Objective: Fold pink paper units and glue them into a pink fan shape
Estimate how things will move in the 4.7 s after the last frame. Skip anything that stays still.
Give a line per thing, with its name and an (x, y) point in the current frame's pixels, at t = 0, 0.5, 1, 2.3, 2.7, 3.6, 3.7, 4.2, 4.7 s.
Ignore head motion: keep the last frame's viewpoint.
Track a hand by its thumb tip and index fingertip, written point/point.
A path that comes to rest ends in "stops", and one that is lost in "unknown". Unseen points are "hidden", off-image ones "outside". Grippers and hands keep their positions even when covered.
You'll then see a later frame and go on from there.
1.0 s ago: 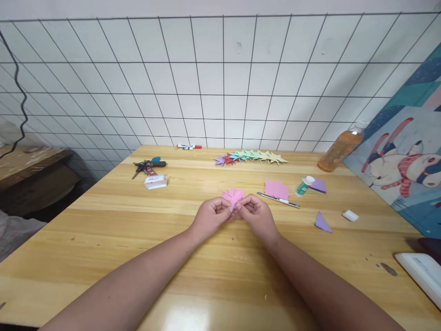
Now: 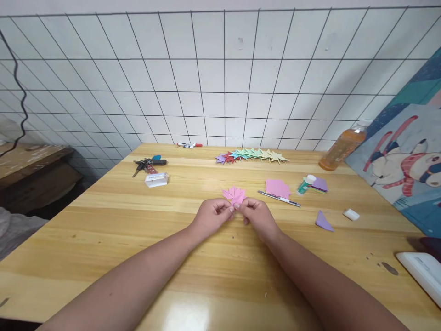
small pink folded paper unit: (236, 202) (242, 195) (237, 204) (234, 204) (234, 208) stops
right hand: (236, 204)/(242, 212) (240, 201)/(246, 209) (236, 205)/(236, 207) (234, 208)/(240, 214) (235, 215)/(241, 218) (236, 205)/(237, 211) (236, 206)/(237, 212) stops

